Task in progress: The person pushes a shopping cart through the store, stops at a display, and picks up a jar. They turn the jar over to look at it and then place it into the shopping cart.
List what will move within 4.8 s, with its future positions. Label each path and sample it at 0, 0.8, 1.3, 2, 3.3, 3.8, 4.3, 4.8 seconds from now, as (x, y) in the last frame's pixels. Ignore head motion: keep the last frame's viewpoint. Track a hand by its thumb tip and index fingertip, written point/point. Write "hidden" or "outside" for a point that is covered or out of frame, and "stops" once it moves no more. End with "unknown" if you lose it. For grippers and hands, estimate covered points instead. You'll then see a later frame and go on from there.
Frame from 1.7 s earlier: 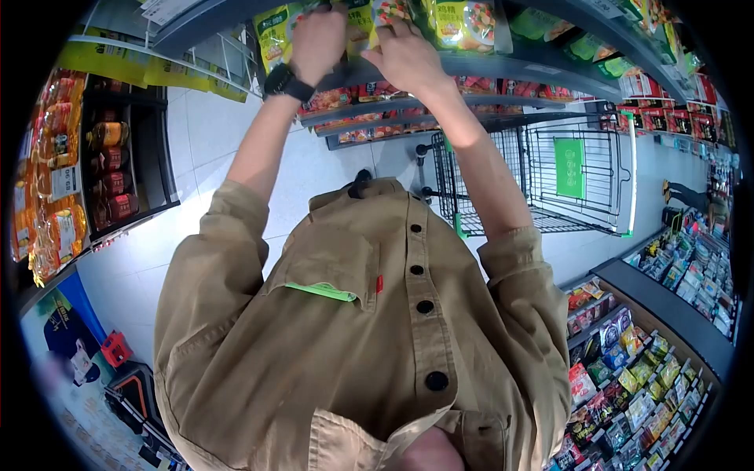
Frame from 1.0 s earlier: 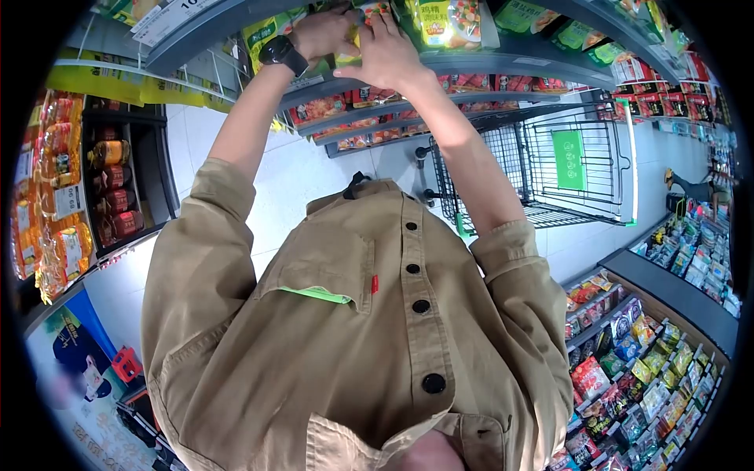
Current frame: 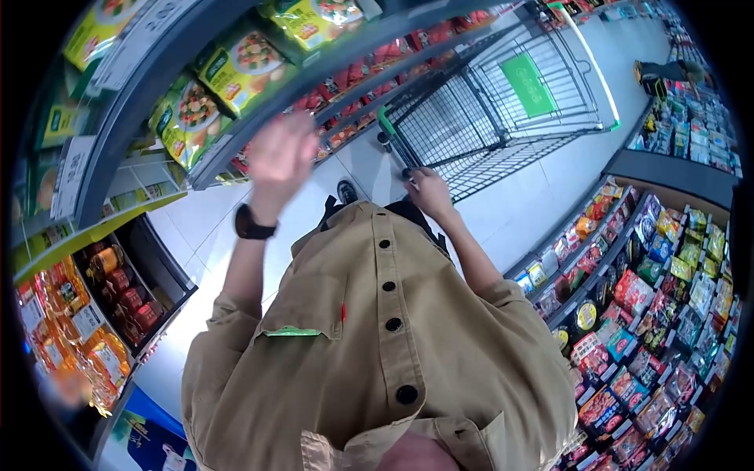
wire shopping cart with green trim: (483, 106) (514, 122) (522, 136) (487, 196) (448, 289) (453, 315) (452, 350) (390, 363)
left hand: (313, 139)/(310, 121) (436, 215)/(435, 202) (455, 223)/(444, 218) (421, 279)/(414, 271) (463, 306)/(454, 296) (486, 295)/(471, 293) (472, 304)/(456, 309) (417, 348)/(403, 344)
right hand: (407, 186)/(413, 177) (492, 188)/(497, 183) (496, 199)/(499, 195) (514, 231)/(515, 218) (560, 276)/(551, 263) (541, 276)/(547, 268) (502, 336)/(504, 332) (438, 308)/(431, 301)

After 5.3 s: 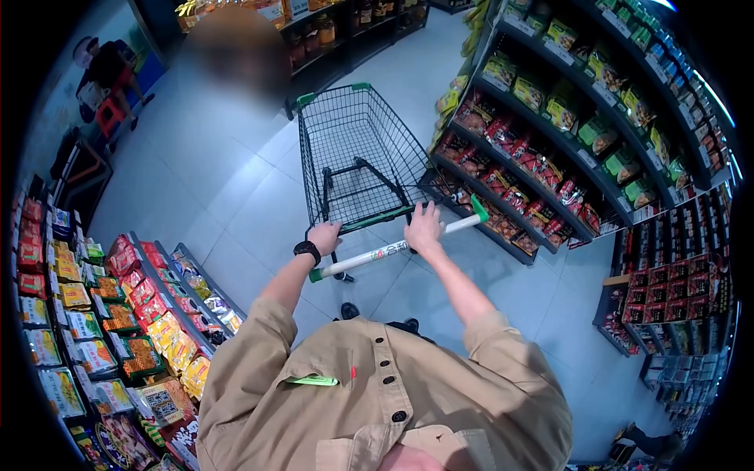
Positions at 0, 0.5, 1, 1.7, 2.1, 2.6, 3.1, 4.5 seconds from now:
wire shopping cart with green trim: (359, 165) (351, 153) (358, 128) (374, 95) (370, 80) (356, 66) (353, 58) (394, 41)
left hand: (338, 242)/(339, 227) (344, 228)/(335, 229) (338, 197)/(329, 198) (333, 146)/(322, 148) (324, 122)/(315, 123) (315, 100)/(308, 100) (309, 89)/(305, 90) (346, 55)/(343, 56)
right hand: (408, 226)/(421, 203) (401, 214)/(408, 204) (402, 192)/(404, 188) (388, 151)/(390, 153) (375, 129)/(376, 133) (351, 109)/(360, 110) (341, 99)/(350, 100) (380, 65)/(382, 66)

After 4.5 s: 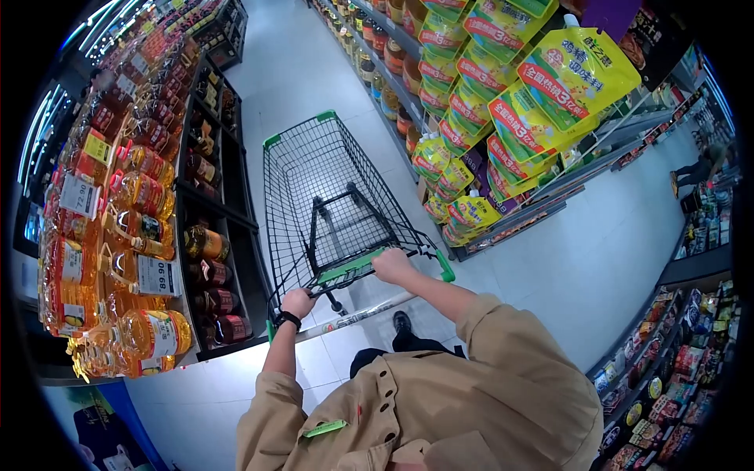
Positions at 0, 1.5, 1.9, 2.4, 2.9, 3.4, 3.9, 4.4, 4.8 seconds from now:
wire shopping cart with green trim: (330, 206) (301, 121) (296, 96) (299, 82) (296, 69) (298, 57) (302, 52) (302, 47) (299, 41)
left hand: (318, 296)/(311, 297) (278, 182)/(273, 185) (275, 155)/(271, 158) (276, 134)/(272, 139) (280, 113)/(274, 119) (281, 95)/(278, 99) (283, 90)/(279, 93) (285, 84)/(280, 88) (288, 71)/(282, 78)
right hand: (378, 269)/(381, 267) (328, 165)/(332, 160) (324, 130)/(325, 131) (322, 113)/(323, 114) (322, 99)/(325, 96) (323, 87)/(327, 83) (320, 78)/(325, 75) (322, 71)/(326, 68) (323, 63)/(327, 60)

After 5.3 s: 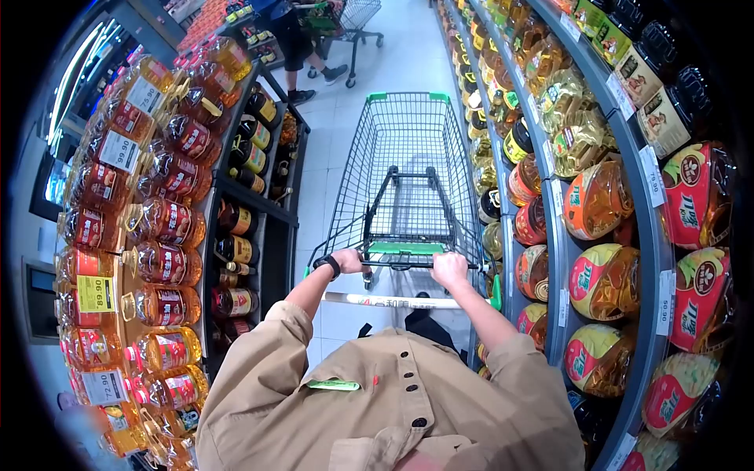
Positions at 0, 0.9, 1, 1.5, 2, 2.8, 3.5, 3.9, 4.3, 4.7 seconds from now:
wire shopping cart with green trim: (408, 180) (402, 161) (399, 156) (393, 120) (390, 88) (404, 55) (409, 43) (409, 39) (403, 29) (402, 18)
left hand: (370, 271)/(361, 265) (360, 242)/(354, 239) (359, 237)/(353, 234) (352, 196)/(348, 195) (356, 150)/(352, 151) (370, 102)/(368, 106) (377, 85)/(374, 88) (376, 78)/(374, 81) (375, 62)/(373, 65) (379, 45)/(378, 49)
right hand: (431, 269)/(438, 264) (429, 235)/(433, 232) (428, 230)/(431, 227) (417, 196)/(425, 189) (417, 151)/(424, 147) (427, 93)/(431, 99) (429, 79)/(432, 79) (427, 71)/(430, 72) (420, 62)/(426, 60) (420, 46)/(425, 45)

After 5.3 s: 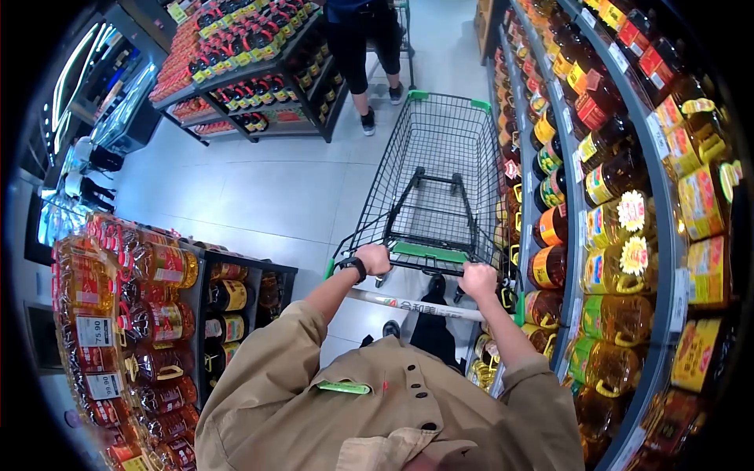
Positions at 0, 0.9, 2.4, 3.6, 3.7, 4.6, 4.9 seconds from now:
wire shopping cart with green trim: (438, 183) (461, 105) (466, 31) (452, 23) (450, 23) (458, 10) (459, 4)
left hand: (385, 263)/(382, 263) (426, 162)/(420, 164) (447, 60)/(442, 63) (438, 45)/(435, 50) (437, 43)/(435, 48) (443, 29)/(439, 33) (446, 23)/(443, 26)
right hand: (459, 278)/(467, 273) (488, 175)/(494, 170) (490, 70)/(496, 69) (483, 56)/(485, 53) (482, 56)/(484, 52) (481, 36)/(485, 35) (482, 28)/(485, 26)

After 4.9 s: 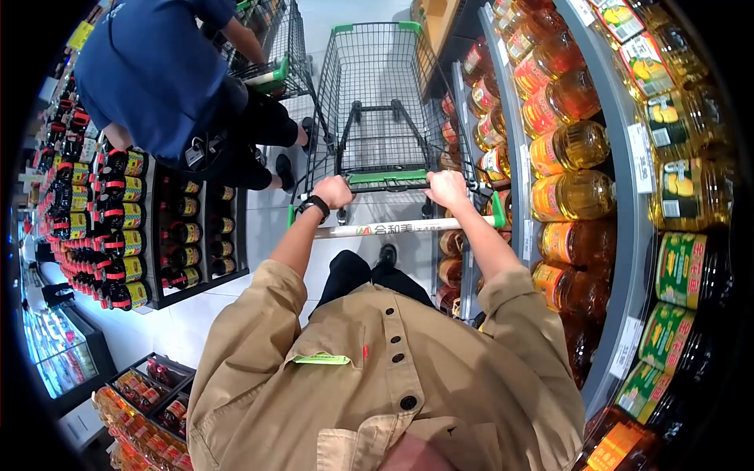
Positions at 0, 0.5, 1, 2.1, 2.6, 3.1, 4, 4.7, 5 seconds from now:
wire shopping cart with green trim: (379, 108) (371, 62) (368, 28) outside outside outside outside outside outside
left hand: (350, 195)/(345, 192) (347, 136)/(341, 137) (347, 84)/(344, 89) (347, 23)/(343, 26) (338, 2)/(337, 5) outside outside outside outside
right hand: (427, 191)/(435, 184) (419, 134)/(429, 128) (418, 86)/(426, 80) (401, 20)/(408, 18) outside outside outside outside outside

